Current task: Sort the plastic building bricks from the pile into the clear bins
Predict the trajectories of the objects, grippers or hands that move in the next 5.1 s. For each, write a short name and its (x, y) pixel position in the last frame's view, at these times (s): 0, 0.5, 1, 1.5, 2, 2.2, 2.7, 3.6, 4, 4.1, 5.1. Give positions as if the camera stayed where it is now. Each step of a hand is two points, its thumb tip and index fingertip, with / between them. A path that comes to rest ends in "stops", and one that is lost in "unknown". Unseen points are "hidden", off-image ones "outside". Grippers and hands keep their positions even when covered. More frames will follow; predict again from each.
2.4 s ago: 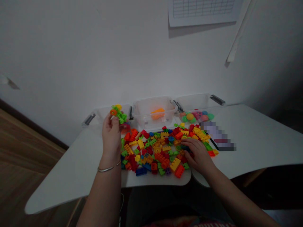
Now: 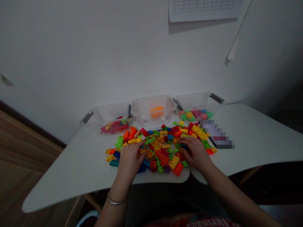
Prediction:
red plastic piece: (132, 158) (132, 158) (132, 158) (132, 158) (132, 158) (132, 158) (132, 158) (133, 156) (133, 152) (132, 150) (116, 113)
left hand: (144, 152)/(144, 142) (158, 147)/(159, 139) (161, 148)/(164, 144) (157, 147)/(157, 141) (155, 145)/(163, 139) (154, 144)/(161, 138) (136, 149)/(138, 142) (132, 155)/(134, 147) (134, 153)/(133, 146) (133, 151)/(132, 144) (113, 115)/(112, 112)
right hand: (183, 149)/(179, 143) (173, 143)/(168, 138) (165, 144)/(164, 142) (167, 143)/(164, 142) (169, 144)/(166, 142) (170, 143)/(167, 141) (172, 143)/(169, 141) (179, 148)/(174, 145) stops

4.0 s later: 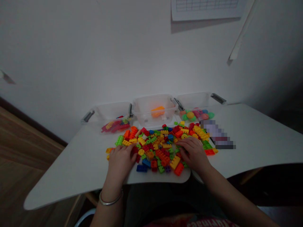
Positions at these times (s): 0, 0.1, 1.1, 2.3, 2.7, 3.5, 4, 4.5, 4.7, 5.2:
red plastic piece: (134, 152) (134, 149) (118, 112) (123, 119) stops
large yellow plastic piece: (201, 132) (201, 132) (201, 132) (199, 131) (197, 131) (164, 144) (150, 131) (111, 112) (114, 114) hidden
left hand: (135, 153)/(135, 146) (134, 151)/(133, 143) (115, 114)/(113, 112) (138, 133)/(139, 129) (149, 139)/(151, 136) (165, 147)/(165, 141) (144, 134)/(144, 131) (109, 117)/(105, 112) (114, 116)/(114, 110) (122, 118)/(120, 121)
right hand: (181, 148)/(175, 145) (181, 148)/(176, 145) (182, 147)/(177, 145) (199, 133)/(202, 127) (199, 134)/(202, 128) (173, 150)/(167, 145) (182, 147)/(177, 139) stops

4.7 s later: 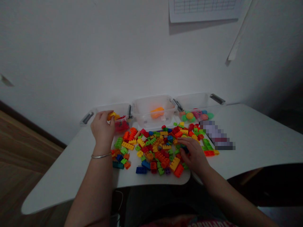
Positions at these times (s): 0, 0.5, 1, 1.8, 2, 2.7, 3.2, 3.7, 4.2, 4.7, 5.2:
large yellow plastic piece: (113, 116) hidden hidden (113, 126) (113, 126) (113, 126) (113, 126) (113, 126) (113, 126) hidden hidden
translucent orange plastic piece: (162, 158) (162, 158) (162, 158) (162, 158) (162, 158) (165, 158) (158, 143) (137, 135) (104, 114) (116, 115) hidden
left hand: (112, 117)/(113, 112) (121, 120)/(119, 122) (126, 121)/(122, 113) (152, 150)/(158, 143) (160, 159)/(167, 152) (165, 164)/(168, 157) (160, 148)/(158, 140) (132, 129)/(139, 130) (109, 113)/(95, 105) (117, 115)/(120, 110) (123, 118)/(122, 123)

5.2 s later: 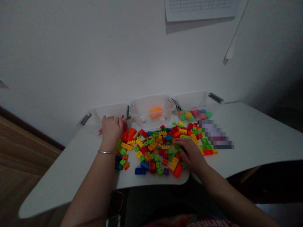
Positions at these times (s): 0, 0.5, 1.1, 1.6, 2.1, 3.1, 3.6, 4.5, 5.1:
thin yellow plastic piece: (165, 147) (165, 147) (165, 147) hidden hidden hidden (173, 145) (168, 105) (161, 120)
yellow and orange brick stack: (176, 167) (176, 167) (176, 167) (175, 167) (173, 156) (174, 154) stops
left hand: (121, 119)/(120, 123) (123, 119)/(120, 111) (153, 147)/(153, 141) (152, 148)/(150, 145) (152, 148)/(152, 143) (168, 175)/(164, 144) (164, 155)/(163, 144) (157, 149)/(158, 141) (157, 149)/(157, 141)
right hand: (179, 150)/(174, 144) (180, 149)/(175, 144) (179, 152)/(174, 145) (170, 167)/(166, 155) (172, 149)/(167, 147) (173, 149)/(171, 146) (177, 146)/(174, 144) (172, 106)/(166, 102) (166, 111)/(162, 110)

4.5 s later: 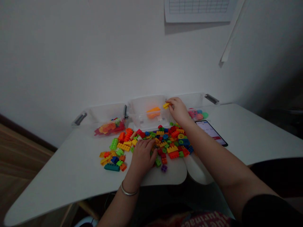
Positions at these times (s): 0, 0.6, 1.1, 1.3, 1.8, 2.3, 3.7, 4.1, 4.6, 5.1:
thin yellow plastic piece: (166, 105) (159, 121) stops
small light blue piece: (166, 137) (166, 137) (166, 137) (165, 137) (167, 133) (189, 112) hidden (186, 116) stops
right hand: (171, 106)/(164, 103) (164, 112)/(161, 110) (167, 138)/(163, 134) (167, 139)/(162, 135) (170, 135)/(166, 128) (190, 113)/(192, 109) (177, 117)/(174, 114) (164, 141)/(162, 138) (162, 140)/(162, 138) (161, 143)/(157, 139)

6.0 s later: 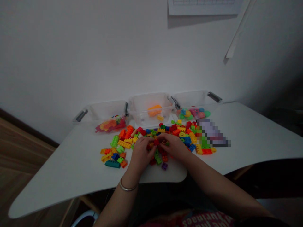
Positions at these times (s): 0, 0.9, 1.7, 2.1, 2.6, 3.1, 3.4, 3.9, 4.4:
left hand: (153, 146)/(154, 141) (149, 144)/(147, 142) stops
right hand: (161, 144)/(156, 139) (189, 103)/(189, 102) (187, 105)/(184, 104) (160, 138)/(157, 138) (157, 145)/(154, 143) (157, 146)/(155, 144) (161, 138)/(160, 136) (196, 101)/(193, 100) (195, 106)/(194, 109)

